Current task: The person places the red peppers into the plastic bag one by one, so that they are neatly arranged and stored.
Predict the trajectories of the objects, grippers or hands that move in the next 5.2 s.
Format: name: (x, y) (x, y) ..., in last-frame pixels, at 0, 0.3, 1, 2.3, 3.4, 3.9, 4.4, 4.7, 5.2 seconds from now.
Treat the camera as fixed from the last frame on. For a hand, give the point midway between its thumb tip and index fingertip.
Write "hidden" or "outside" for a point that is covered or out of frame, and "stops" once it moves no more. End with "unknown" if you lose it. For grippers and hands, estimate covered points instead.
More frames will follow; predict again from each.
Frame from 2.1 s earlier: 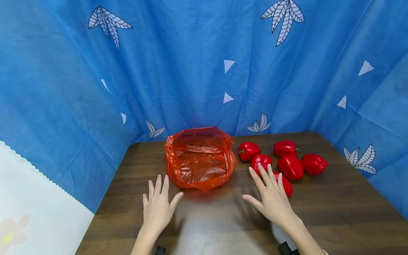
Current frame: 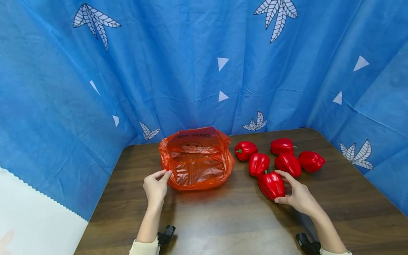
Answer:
red bell pepper: (272, 186) (267, 171) (192, 146) (173, 158) stops
right hand: (277, 187) (272, 172) (195, 146) (181, 157) (257, 149) (261, 159) stops

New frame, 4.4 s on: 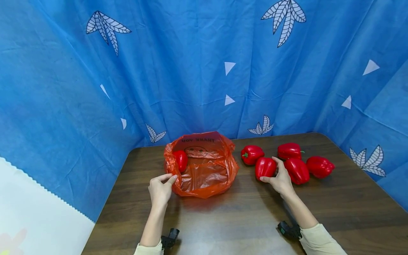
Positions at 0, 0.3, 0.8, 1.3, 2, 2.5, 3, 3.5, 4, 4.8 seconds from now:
red bell pepper: (266, 169) (266, 168) (266, 167) (255, 149) (202, 146) (194, 156) (195, 161) stops
right hand: (269, 169) (269, 169) (270, 166) (259, 146) (204, 144) (195, 154) (196, 159) (195, 160) (196, 157) (273, 152)

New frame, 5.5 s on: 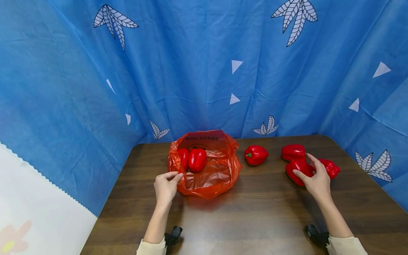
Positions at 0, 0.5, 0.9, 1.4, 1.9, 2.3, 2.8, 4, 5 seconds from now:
red bell pepper: (298, 171) (298, 171) (296, 170) (295, 170) (291, 164) (260, 145) (210, 145) (213, 157) (216, 157)
right hand: (305, 163) (303, 169) (300, 172) (300, 173) (296, 167) (264, 145) (211, 146) (215, 157) (286, 151)

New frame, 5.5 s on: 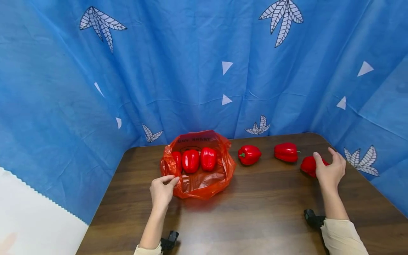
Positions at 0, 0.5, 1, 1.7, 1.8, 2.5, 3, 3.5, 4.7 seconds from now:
red bell pepper: (310, 166) (308, 167) (306, 168) (305, 167) (306, 166) (248, 148) (194, 159) (185, 174) (183, 182)

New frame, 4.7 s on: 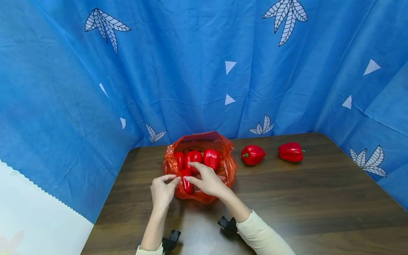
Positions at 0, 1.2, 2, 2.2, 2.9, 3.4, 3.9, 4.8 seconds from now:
red bell pepper: (290, 152) (290, 152) (288, 149) (288, 148) (288, 148) (287, 149) (258, 136) (202, 167)
right hand: (186, 172) (299, 143) (295, 147) (294, 146) (294, 147) (293, 146) (264, 134) (202, 166)

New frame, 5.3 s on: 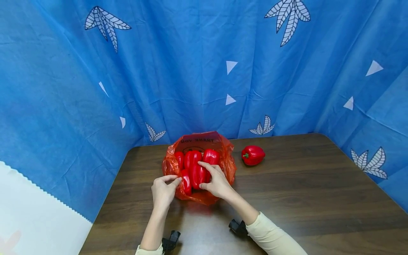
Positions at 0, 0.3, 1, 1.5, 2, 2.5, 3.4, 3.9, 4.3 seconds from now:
red bell pepper: (252, 155) (252, 155) (252, 155) (252, 155) (252, 155) (252, 155) (252, 156) (241, 139) (213, 139)
right hand: (198, 175) (200, 176) (199, 178) (206, 165) (246, 142) (252, 151) (253, 153) (247, 137) (220, 138)

